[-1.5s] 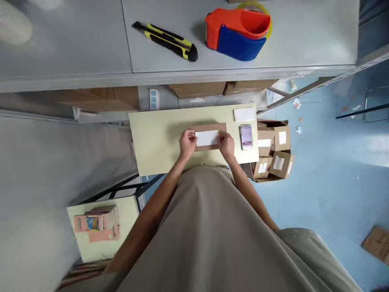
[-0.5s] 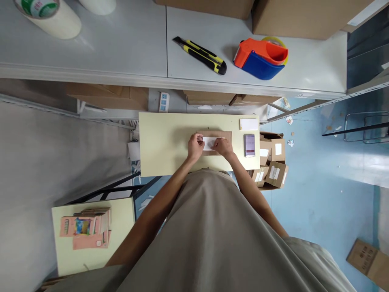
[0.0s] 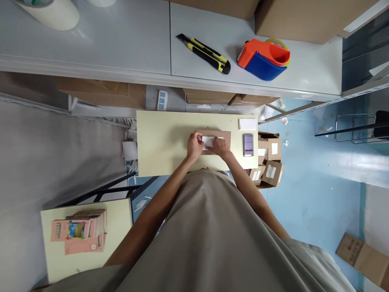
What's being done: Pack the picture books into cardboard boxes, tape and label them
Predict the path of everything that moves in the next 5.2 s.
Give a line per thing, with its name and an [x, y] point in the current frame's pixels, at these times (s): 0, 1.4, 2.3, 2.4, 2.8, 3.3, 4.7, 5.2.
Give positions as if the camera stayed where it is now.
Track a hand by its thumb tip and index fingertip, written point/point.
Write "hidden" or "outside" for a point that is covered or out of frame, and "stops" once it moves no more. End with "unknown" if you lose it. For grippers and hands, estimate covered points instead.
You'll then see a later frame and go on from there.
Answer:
small brown cardboard box: [213, 143] [212, 142] [225, 163] [231, 164] [275, 176] [285, 179] hidden hidden
white shipping label: [210, 143] [212, 143] hidden hidden hidden [286, 182] hidden hidden
left hand: [200, 143]/[202, 136] [201, 150]/[191, 140] [212, 161]/[210, 160] [220, 161]/[217, 162] [270, 171]/[267, 171] [291, 168]/[290, 165] [137, 286]/[145, 266] outside/[109, 287]
right hand: [207, 146]/[214, 142] [219, 148]/[226, 149] [242, 170]/[238, 174] [249, 171]/[245, 176] [295, 183]/[286, 184] [293, 187]/[286, 183] [159, 248]/[161, 234] [98, 280]/[108, 263]

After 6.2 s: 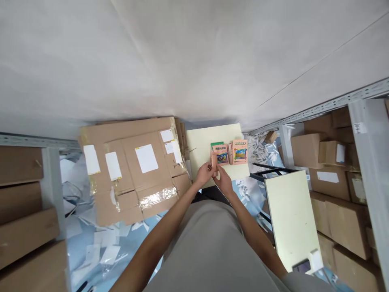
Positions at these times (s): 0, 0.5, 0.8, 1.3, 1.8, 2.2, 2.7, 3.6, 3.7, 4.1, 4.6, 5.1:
pink picture book: [214, 161] [225, 181] [225, 164] [222, 159] stops
bundle of flattened cardboard boxes: [135, 169] [135, 169] [135, 169] [142, 165] [131, 167] [122, 169] [121, 168] [119, 168] [118, 165] [110, 162] [94, 162] [117, 169]
flattened cardboard box with white labels: hidden hidden hidden hidden hidden [172, 186] [142, 193] [159, 183] [159, 183] [153, 178] [158, 175] [156, 179]
left hand: [214, 168]/[213, 167] [223, 188]/[223, 187] [226, 172]/[222, 171] [198, 193]/[190, 176] unknown
right hand: [214, 175]/[215, 163] [226, 197]/[227, 184] [231, 182]/[231, 171] [219, 194]/[217, 189] [209, 193]/[205, 190] [183, 192]/[182, 184] [163, 196]/[168, 193] [170, 192]/[171, 196] [173, 193]/[177, 198] [164, 192]/[166, 195] [181, 180]/[181, 183] [178, 188]/[178, 188]

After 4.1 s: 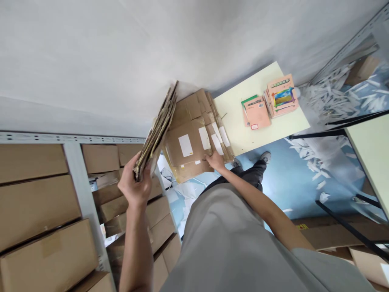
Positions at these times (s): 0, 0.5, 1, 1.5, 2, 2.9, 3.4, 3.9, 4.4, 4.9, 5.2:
bundle of flattened cardboard boxes: [157, 130] [149, 131] [159, 132] [163, 132] [180, 145] [187, 146] [186, 147] [183, 146] [179, 143] stops
flattened cardboard box with white labels: [190, 142] [191, 137] [190, 140] [245, 98] [299, 69] [201, 144] [199, 144] [191, 142] stops
left hand: [151, 165]/[141, 154] [138, 166]/[125, 156] [152, 167]/[141, 155] [159, 167]/[151, 156] [202, 181]/[210, 170] [173, 163]/[168, 161] [181, 158]/[171, 155] unknown
right hand: [204, 155]/[207, 158] [214, 142]/[215, 145] [212, 149]/[213, 150] [292, 121]/[292, 110] outside [232, 162]/[232, 150] [229, 137]/[236, 129] [216, 130]/[218, 126] [242, 152]/[242, 148] [289, 142]/[285, 141] [306, 140]/[301, 140]

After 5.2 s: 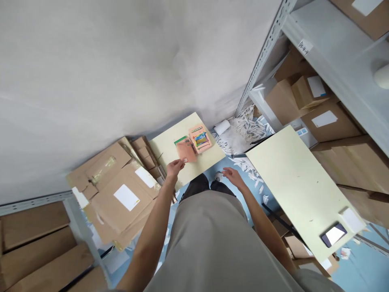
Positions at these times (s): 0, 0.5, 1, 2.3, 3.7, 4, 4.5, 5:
pink picture book: [186, 151] [249, 144] [280, 175] [338, 195] [348, 203] [346, 199] [340, 200] [341, 198]
left hand: [187, 156]/[183, 161] [238, 152]/[234, 153] [274, 173]/[267, 171] [341, 203]/[336, 192] [341, 196]/[340, 198] [349, 197]/[333, 190] [350, 195]/[327, 193] [348, 206]/[355, 207]
right hand: [221, 171]/[221, 169] [258, 155]/[253, 154] [285, 188]/[278, 189] [350, 202]/[330, 194] [364, 214]/[354, 209] [361, 211]/[354, 205] [365, 211]/[342, 210] [345, 203]/[330, 196]

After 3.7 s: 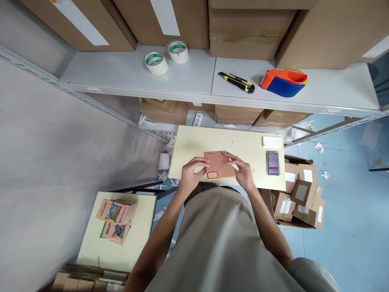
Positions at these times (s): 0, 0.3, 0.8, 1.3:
left hand: [207, 166]/[209, 168] [208, 165]/[203, 166] [206, 163]/[204, 170] [215, 170]/[219, 166]
right hand: [226, 165]/[224, 165] [227, 162]/[227, 158] [224, 163]/[224, 170] [218, 165]/[219, 163]

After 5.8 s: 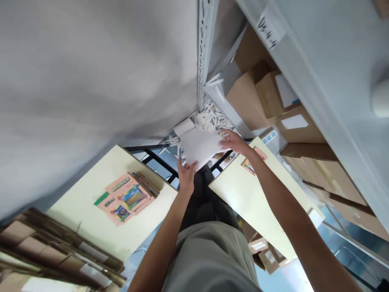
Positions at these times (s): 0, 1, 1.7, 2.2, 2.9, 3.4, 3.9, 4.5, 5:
pink picture book: [253, 161] [253, 161] [253, 161] [253, 161] [253, 161] [253, 161] [261, 159] [280, 220] [275, 210]
white cushioning wrap sheet: [201, 147] [250, 201] [273, 212] [263, 202] [260, 195] [260, 194] [262, 194] [268, 201] [268, 201]
left hand: [198, 161]/[184, 154] [230, 201]/[225, 193] [249, 201]/[244, 197] [247, 199]/[241, 196] [237, 188]/[239, 174] [242, 172]/[242, 170] [261, 157]/[260, 157] [287, 220]/[278, 217] [277, 209]/[273, 205]
right hand: [218, 143]/[218, 131] [290, 228]/[277, 198] [310, 218]/[306, 207] [293, 206]/[289, 199] [274, 193]/[269, 191] [251, 171]/[247, 179] [253, 170]/[249, 180] [294, 227]/[281, 221] [291, 225]/[286, 222]

